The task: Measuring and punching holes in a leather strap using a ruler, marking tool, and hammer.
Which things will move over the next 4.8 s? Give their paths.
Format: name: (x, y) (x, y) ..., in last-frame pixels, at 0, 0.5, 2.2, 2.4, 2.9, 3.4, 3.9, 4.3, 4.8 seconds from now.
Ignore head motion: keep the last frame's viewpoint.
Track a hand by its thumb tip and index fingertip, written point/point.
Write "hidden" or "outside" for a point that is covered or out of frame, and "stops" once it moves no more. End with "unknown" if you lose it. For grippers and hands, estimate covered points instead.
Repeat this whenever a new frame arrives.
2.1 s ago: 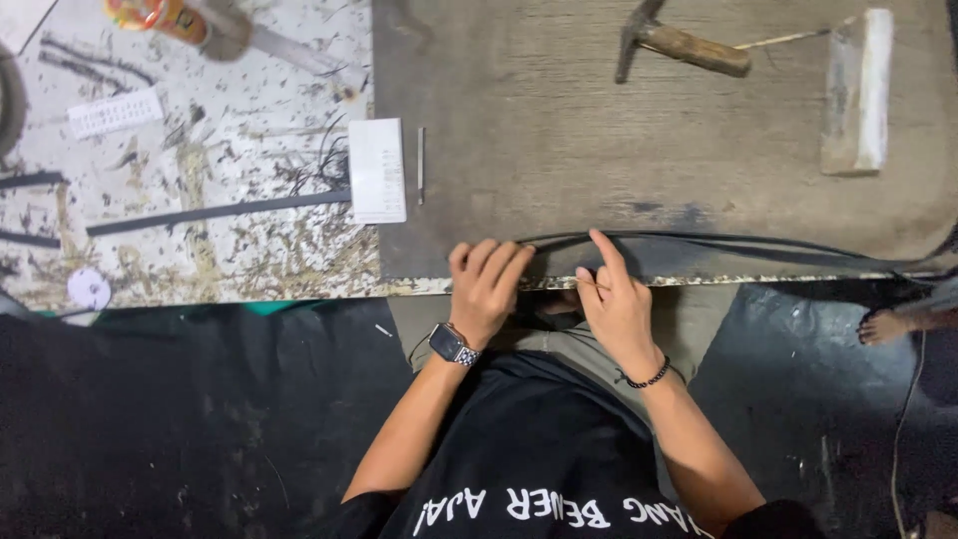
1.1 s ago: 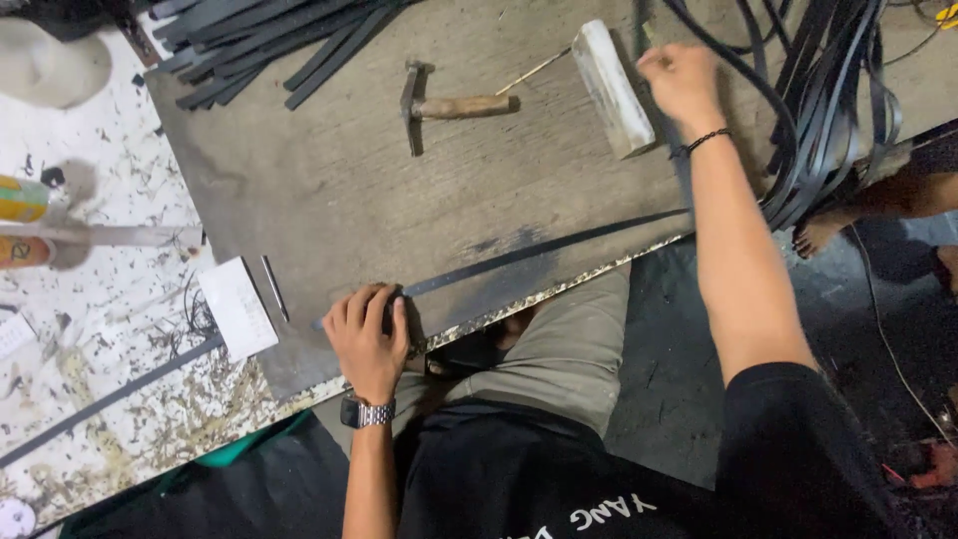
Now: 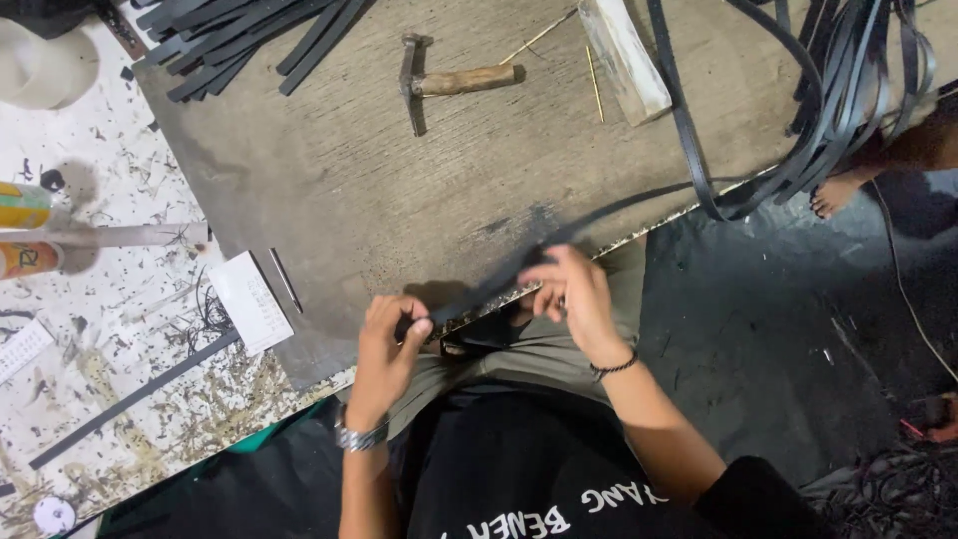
black leather strap: (561, 237) (544, 228) (403, 136) (382, 137) (361, 175) (359, 194) (368, 188) stops
thin metal hole punch: (286, 280) (286, 280) (286, 280) (286, 280) (286, 280) (286, 280) (286, 280) (286, 280) (291, 261)
left hand: (429, 318)/(429, 320) (363, 354)/(379, 336) (385, 316)/(407, 315) (382, 302)/(398, 297) (398, 308)/(406, 304) (396, 299)/(394, 292) (425, 295)/(411, 276) (360, 301)/(357, 295) (296, 281)/(289, 284)
right hand: (565, 250)/(543, 251) (520, 253)/(518, 281) unknown

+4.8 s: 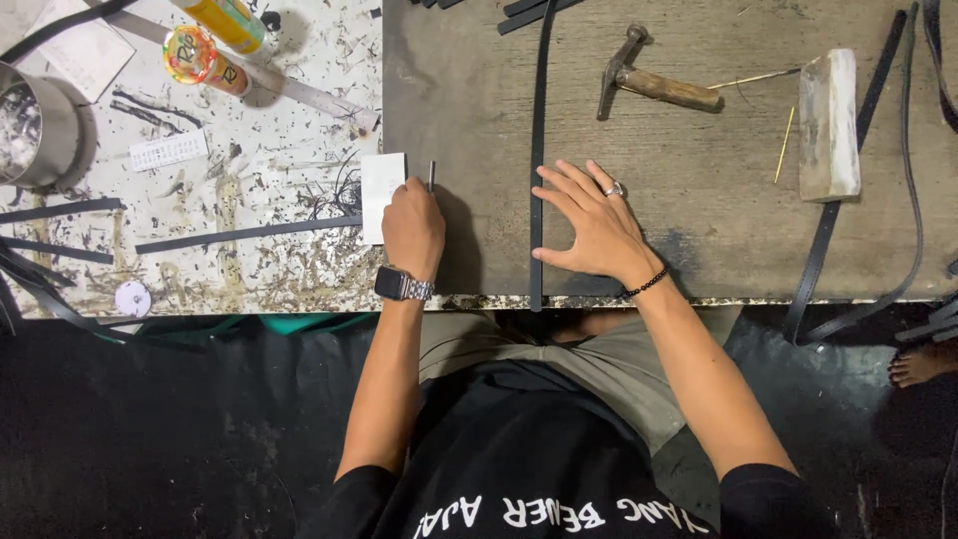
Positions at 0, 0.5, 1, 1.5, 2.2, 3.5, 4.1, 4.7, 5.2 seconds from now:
wooden-handled hammer: (654, 87) (654, 87) (654, 87) (654, 87) (654, 87) (643, 128) (593, 240) (595, 247) (612, 249)
thin metal hole punch: (433, 180) (517, 206) (518, 207) (518, 206) (533, 206) (544, 217) (543, 221) (547, 229) (549, 229)
left hand: (428, 199)/(421, 199) (516, 205)/(518, 201) (517, 204)/(519, 205) (520, 205)/(523, 205) (531, 217)/(539, 213) (537, 224)/(546, 223) (536, 227)/(546, 227) (541, 229)/(552, 231) (546, 229)/(556, 225)
right hand: (530, 253)/(531, 190) (534, 247)/(534, 198) (533, 247)/(534, 197) (534, 246)/(533, 197) (534, 246)/(535, 199) (636, 156)/(647, 161) (595, 267)/(610, 256) (593, 272)/(608, 262) (614, 276)/(624, 268)

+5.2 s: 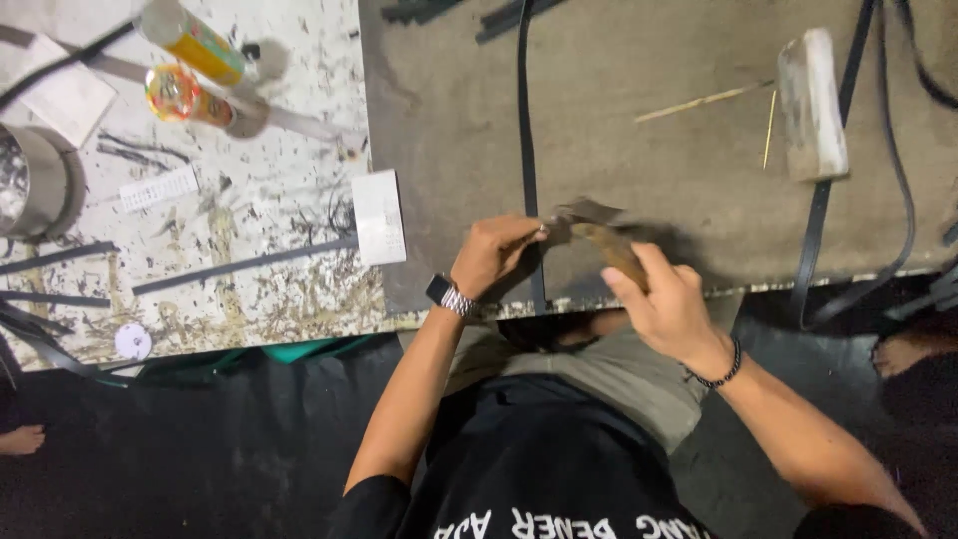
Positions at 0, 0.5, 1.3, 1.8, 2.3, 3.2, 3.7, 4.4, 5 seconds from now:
wooden-handled hammer: (606, 244) (637, 161) (637, 161) (637, 161) (637, 161) (635, 158) (597, 224) (638, 149) (631, 158)
thin metal hole punch: (542, 229) (539, 218) (515, 207) (517, 207) (519, 208) (532, 218) (540, 219) (538, 218) (504, 199)
left hand: (538, 229)/(548, 224) (543, 223)/(544, 215) (522, 204)/(525, 201) (524, 206)/(526, 203) (527, 209)/(529, 205) (532, 223)/(539, 217) (528, 225)/(544, 214) (533, 224)/(544, 213) (510, 196)/(518, 193)
right hand: (610, 271)/(619, 262) (580, 209)/(584, 183) (532, 268)/(534, 217) (533, 266)/(538, 222) (532, 268)/(536, 220) (632, 183)/(645, 175) (600, 255)/(615, 251) (631, 174)/(653, 169) (531, 250)/(536, 212)

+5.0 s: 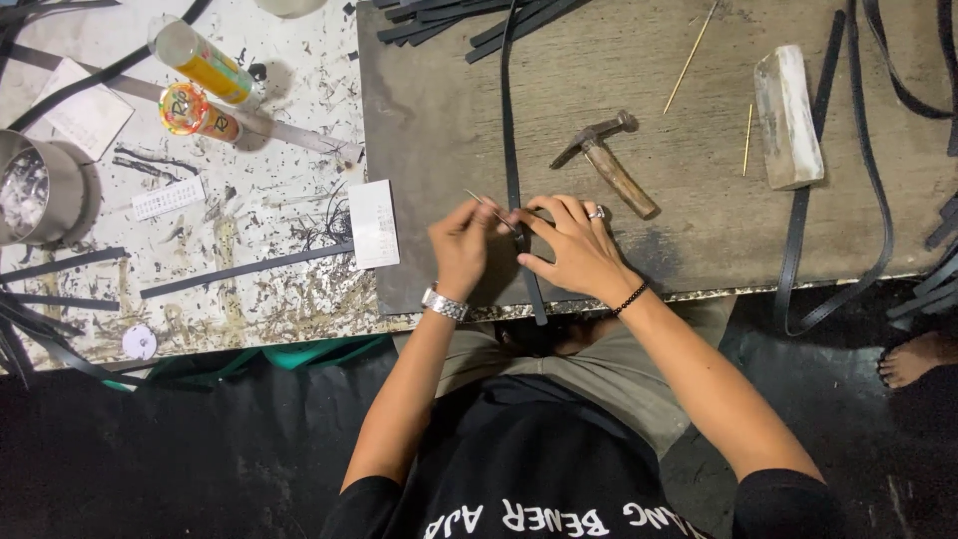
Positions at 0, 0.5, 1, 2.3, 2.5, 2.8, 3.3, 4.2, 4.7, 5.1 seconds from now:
black leather strap: (510, 162) (512, 176) (512, 177) (512, 175) (512, 170) (512, 171) (511, 166) (518, 181) stops
wooden-handled hammer: (611, 168) (611, 168) (611, 168) (611, 159) (596, 192) (649, 247) (627, 154) stops
thin metal hole punch: (491, 208) (501, 215) (505, 215) (522, 225) (524, 225) (528, 223) (528, 224) (505, 211) stops
left hand: (496, 205)/(504, 202) (505, 213)/(510, 211) (510, 213)/(514, 215) (521, 227)/(529, 221) (517, 229)/(527, 221) (518, 232)/(530, 221) (521, 229)/(529, 219) (513, 210)/(514, 210) stops
right hand: (519, 257)/(523, 220) (523, 275)/(527, 227) (523, 274)/(525, 227) (619, 185)/(632, 173) (604, 214)/(620, 210) (591, 256)/(608, 256) (615, 176)/(639, 155) (518, 273)/(527, 219) stops

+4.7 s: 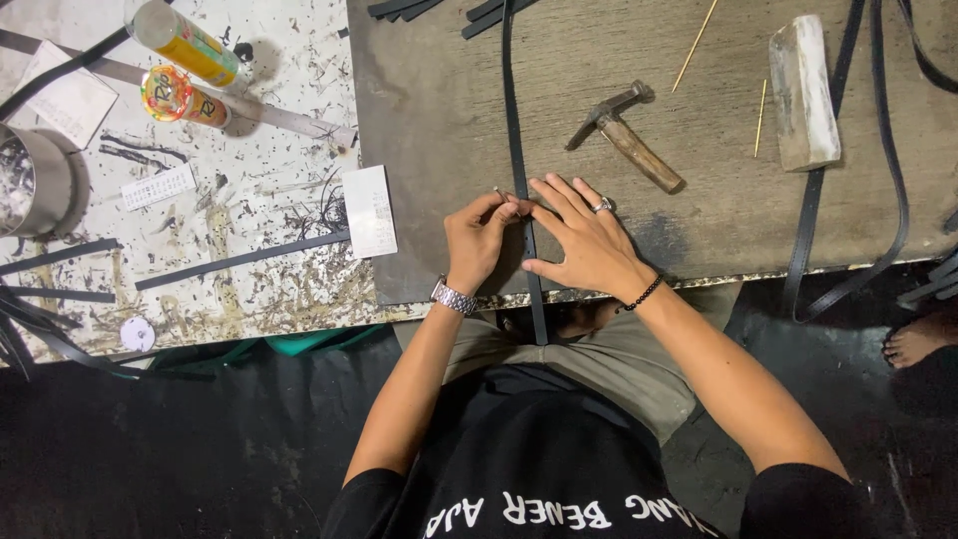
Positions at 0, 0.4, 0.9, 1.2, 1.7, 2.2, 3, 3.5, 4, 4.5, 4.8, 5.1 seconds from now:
wooden-handled hammer: (630, 144) (630, 144) (627, 138) (619, 166) (585, 230) (628, 136) (635, 148) (635, 148) (635, 148) (593, 210) (628, 249) (631, 197)
thin metal hole punch: (507, 201) (509, 201) (524, 207) (530, 208) (532, 213) (530, 211) (504, 203) (510, 205) (519, 213) (528, 214) stops
left hand: (515, 200)/(518, 200) (518, 202)/(519, 201) (522, 211)/(530, 204) (520, 216)/(531, 204) (520, 219)/(535, 209) (523, 217)/(532, 207) (507, 199)/(512, 201) (515, 205)/(518, 203) (524, 213)/(526, 209) stops
right hand: (519, 267)/(527, 209) (520, 266)/(525, 207) (629, 166)/(648, 141) (612, 189)/(636, 184) (588, 250)/(607, 248) (592, 191)/(595, 151) (526, 265)/(529, 212) (529, 264)/(531, 213) (560, 213)/(573, 173) (594, 220)/(609, 214) (578, 253)/(593, 230) (621, 216)/(640, 198)

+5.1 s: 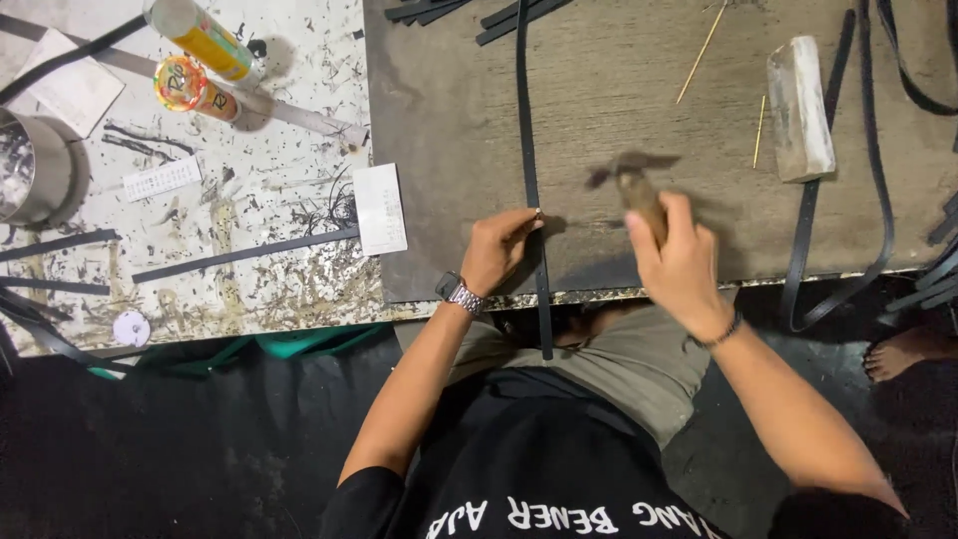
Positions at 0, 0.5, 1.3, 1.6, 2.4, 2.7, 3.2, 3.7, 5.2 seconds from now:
wooden-handled hammer: (641, 198) (633, 145) (633, 145) (633, 145) (635, 136) (719, 223) (651, 158) (640, 133) (640, 133)
thin metal hole punch: (537, 216) (539, 216) (518, 198) (519, 199) (537, 213) (538, 212) (539, 213) (513, 201) (529, 208)
left hand: (531, 221)/(540, 213) (535, 219)/(540, 213) (527, 199)/(530, 199) (527, 199)/(532, 201) (525, 220)/(541, 208) (522, 219)/(542, 207) (524, 223)/(540, 209) (513, 192)/(522, 194) (529, 214)/(538, 208)
right hand: (630, 216)/(649, 200) (537, 243)/(529, 193) (527, 262)/(537, 208) (526, 262)/(536, 206) (630, 165)/(648, 160) (672, 246)/(667, 235) (636, 176)/(662, 176) (526, 239)/(522, 189) (582, 183)/(597, 148)

